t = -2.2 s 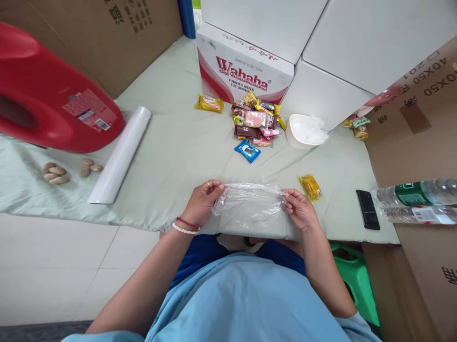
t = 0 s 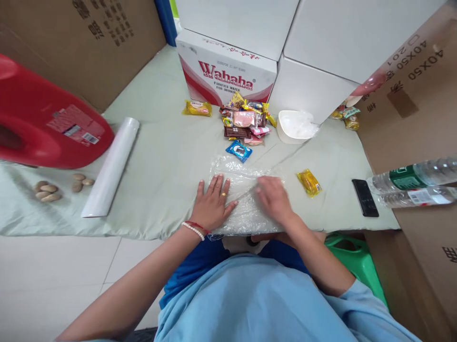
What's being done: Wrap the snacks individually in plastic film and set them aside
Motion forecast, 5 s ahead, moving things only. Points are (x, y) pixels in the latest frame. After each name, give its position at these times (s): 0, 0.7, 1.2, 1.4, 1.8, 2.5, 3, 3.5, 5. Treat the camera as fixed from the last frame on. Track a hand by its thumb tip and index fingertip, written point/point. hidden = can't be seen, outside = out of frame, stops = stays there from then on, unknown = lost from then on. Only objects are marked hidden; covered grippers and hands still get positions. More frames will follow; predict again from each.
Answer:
pink snack packet: (243, 119) (243, 119) (243, 119) (243, 119) (243, 119) (242, 121) (271, 133) (249, 163) (245, 188)
brown cocoa snack packet: (255, 107) (255, 107) (255, 107) (255, 106) (273, 122) (276, 145) (278, 163) stops
left hand: (235, 201)/(230, 180) (222, 180)/(224, 167) (219, 179)/(216, 163) (219, 179)/(215, 163) (218, 178)/(215, 163) (218, 178)/(216, 162) (218, 178)/(217, 163) (218, 178)/(216, 162) (221, 184)/(218, 165)
right hand: (261, 190)/(256, 181) (244, 213)/(238, 198) (257, 148)/(253, 147) (253, 123)/(252, 110) (272, 123)/(276, 120) (253, 131)/(251, 119) (282, 127)/(283, 130) (257, 157)/(257, 164) (251, 152)/(247, 143)

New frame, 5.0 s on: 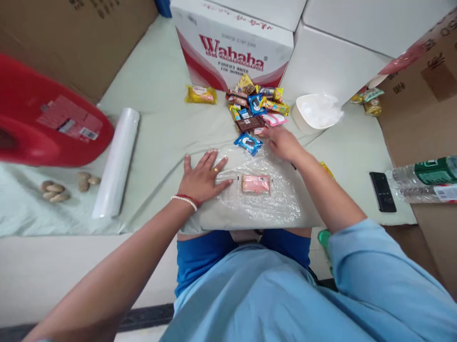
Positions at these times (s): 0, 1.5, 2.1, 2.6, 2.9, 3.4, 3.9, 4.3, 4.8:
clear plastic film sheet: (261, 190) (252, 191) (255, 192) (254, 192) (253, 192) (253, 192) (250, 191) (252, 192) (265, 195)
pink snack packet: (256, 183) (252, 183) (268, 182) (248, 180) (249, 180) (250, 179) (253, 183) (258, 184) (258, 184)
left hand: (231, 180)/(227, 159) (231, 180)/(227, 158) (232, 194)/(227, 159) unknown
right hand: (262, 144)/(257, 135) (255, 191)/(247, 177) (268, 189)/(262, 174) (250, 189)/(244, 170) (251, 187)/(244, 173) (251, 188)/(242, 174) (256, 196)/(250, 174) (288, 231)/(283, 215) (300, 214)/(293, 213)

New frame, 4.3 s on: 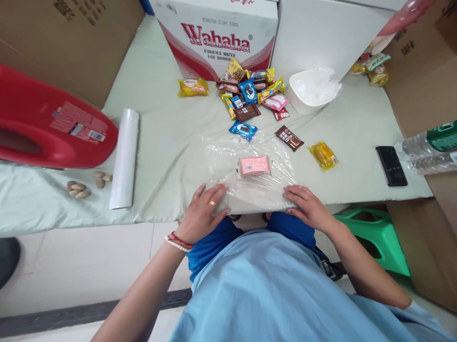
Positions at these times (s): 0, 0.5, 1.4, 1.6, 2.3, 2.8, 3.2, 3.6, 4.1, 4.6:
clear plastic film sheet: (250, 176) (262, 177) (246, 166) (246, 165) (251, 161) (251, 160) (247, 161) (244, 160) (250, 160) (252, 164)
left hand: (229, 211)/(230, 186) (231, 207)/(228, 201) (210, 162)/(201, 159) (215, 161)/(213, 160) (257, 138)/(245, 158) (248, 144)/(231, 148) (221, 150)/(216, 146) (221, 115)/(210, 122) (241, 136)/(238, 138) (244, 174)/(248, 175)
right hand: (288, 211)/(282, 195) (298, 192)/(291, 192) (275, 148)/(273, 150) (275, 143)/(272, 139) (247, 181)/(238, 168) (248, 180)/(238, 167) (247, 180)/(238, 168) (246, 179)/(238, 167) (245, 178)/(242, 165) (253, 175)/(241, 165)

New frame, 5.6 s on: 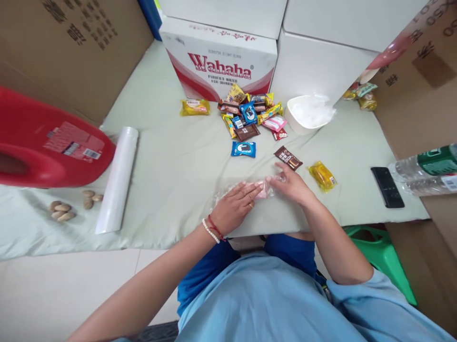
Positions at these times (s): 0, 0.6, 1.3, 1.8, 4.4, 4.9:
clear plastic film sheet: (250, 192) (251, 193) (235, 198) (249, 190) hidden hidden
pink snack packet: (258, 190) (259, 191) (244, 195) (250, 190) hidden hidden
left hand: (251, 203)/(261, 199) (257, 204)/(264, 200) (229, 198)/(223, 195) (245, 189)/(250, 188) unknown
right hand: (269, 176)/(273, 167) (275, 180)/(277, 184) (249, 191)/(248, 184) (248, 200)/(245, 189) unknown

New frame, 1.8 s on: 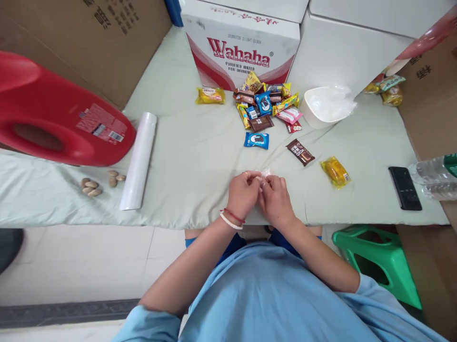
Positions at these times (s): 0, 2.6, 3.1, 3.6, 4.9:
clear plastic film sheet: (261, 180) hidden hidden hidden (384, 90)
pink snack packet: (261, 180) hidden hidden hidden (384, 90)
clear plastic film sheet: hidden hidden (346, 95) (368, 70) (269, 197)

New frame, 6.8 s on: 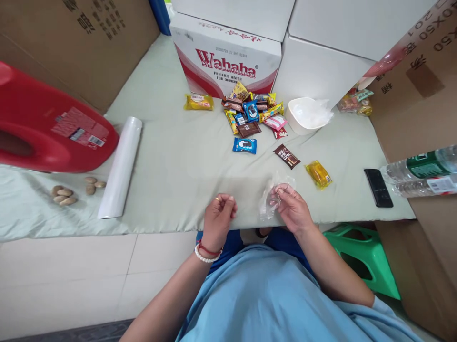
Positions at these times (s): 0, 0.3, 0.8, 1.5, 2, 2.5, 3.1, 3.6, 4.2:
clear plastic film sheet: (275, 197) (272, 191) (263, 193) (264, 191) (260, 194) (248, 195) (259, 205) (253, 191) (261, 187)
left hand: (235, 196)/(233, 205) (257, 201)/(256, 211) (246, 198)/(241, 207) (243, 195)/(239, 205) (256, 204)/(246, 191) (220, 195)/(215, 198) (264, 195)/(252, 193) (229, 191)/(223, 192) (226, 187)/(220, 189)
right hand: (278, 190)/(277, 192) (279, 190)/(280, 192) (284, 187)/(283, 190) (260, 206)/(258, 200) (268, 199)/(269, 201) (276, 194)/(275, 196) (267, 193)/(265, 194) (285, 186)/(284, 183) (294, 189)/(292, 189)

